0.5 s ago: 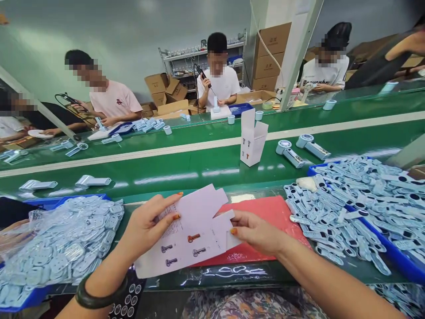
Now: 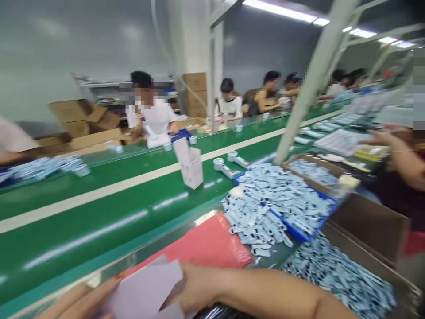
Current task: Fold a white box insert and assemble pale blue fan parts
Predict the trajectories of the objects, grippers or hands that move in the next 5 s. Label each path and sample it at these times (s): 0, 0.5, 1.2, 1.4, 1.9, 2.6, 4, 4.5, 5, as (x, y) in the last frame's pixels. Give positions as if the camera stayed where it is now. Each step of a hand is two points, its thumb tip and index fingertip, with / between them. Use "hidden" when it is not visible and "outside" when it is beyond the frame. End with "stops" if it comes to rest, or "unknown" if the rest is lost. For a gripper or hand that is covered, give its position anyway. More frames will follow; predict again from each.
white printed cardboard box: (146, 292) (169, 232) (188, 240) (189, 239) (190, 248) (174, 247) (166, 258) (175, 255) (173, 255)
right hand: outside/(153, 302) (206, 214)/(203, 193) (202, 224)/(195, 200) (196, 231)/(195, 213) (200, 238)/(192, 233) (178, 309)/(192, 202) (170, 279)/(174, 229) (165, 282)/(160, 235) (167, 278)/(164, 232)

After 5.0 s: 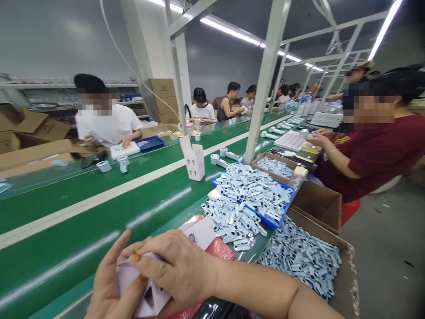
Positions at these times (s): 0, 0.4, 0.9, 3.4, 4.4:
white printed cardboard box: (146, 285) (188, 257) (185, 236) (199, 157) (199, 157)
pale blue fan handle cover: hidden hidden hidden (197, 267) (155, 309)
left hand: (152, 258)/(132, 233) (125, 286)/(126, 240) outside/(102, 233) outside outside/(156, 294)
right hand: (142, 317)/(133, 260) outside/(148, 255) outside/(136, 225) (200, 273)/(200, 266) (162, 307)/(159, 306)

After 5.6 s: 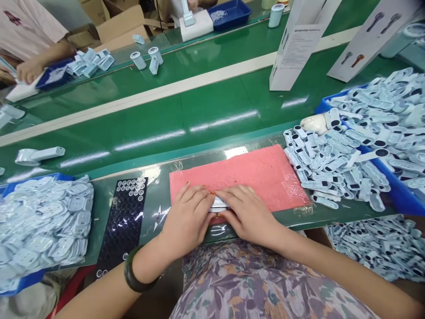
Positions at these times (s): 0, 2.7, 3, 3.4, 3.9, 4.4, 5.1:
pale blue fan body: (216, 206) (228, 98) stops
pale blue fan body: (40, 155) hidden (226, 175) (214, 185) (212, 188) (218, 199) (214, 183)
pale blue fan handle cover: hidden hidden (254, 157) (227, 182) (216, 185) (221, 194) (214, 181)
right hand: (222, 209)/(215, 194) (228, 168)/(233, 160) (262, 162)/(253, 156) (237, 178)/(234, 182) (219, 182)/(219, 185) (221, 201)/(216, 190) (252, 191)/(243, 176)

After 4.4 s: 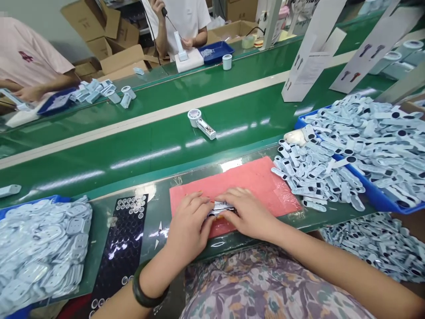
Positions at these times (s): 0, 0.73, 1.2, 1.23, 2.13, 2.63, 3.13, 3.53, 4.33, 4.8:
pale blue fan body: (218, 211) (219, 191) (209, 170) (209, 169) (193, 135) stops
pale blue fan handle cover: (221, 206) (213, 193) hidden hidden hidden hidden hidden hidden hidden hidden
pale blue fan handle cover: hidden hidden (320, 198) (320, 198) (232, 199) (238, 199) stops
left hand: (211, 216)/(216, 207) (202, 199)/(208, 195) unknown
right hand: (221, 213)/(215, 202) (248, 200)/(239, 187) (343, 203)/(333, 199) (337, 204)/(329, 200) (239, 197)/(238, 200) (241, 202)/(240, 195) (243, 203)/(241, 197) (242, 204)/(239, 198) (242, 202)/(238, 197) (240, 207)/(239, 197)

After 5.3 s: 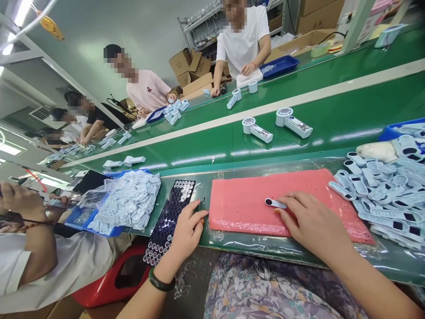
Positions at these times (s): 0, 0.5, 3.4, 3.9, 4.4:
pale blue fan body: (134, 160) (134, 160) hidden hidden (244, 201)
pale blue fan handle cover: (275, 204) (273, 202) hidden hidden (259, 197)
left hand: (198, 218)/(207, 211) (211, 172)/(217, 162) unknown

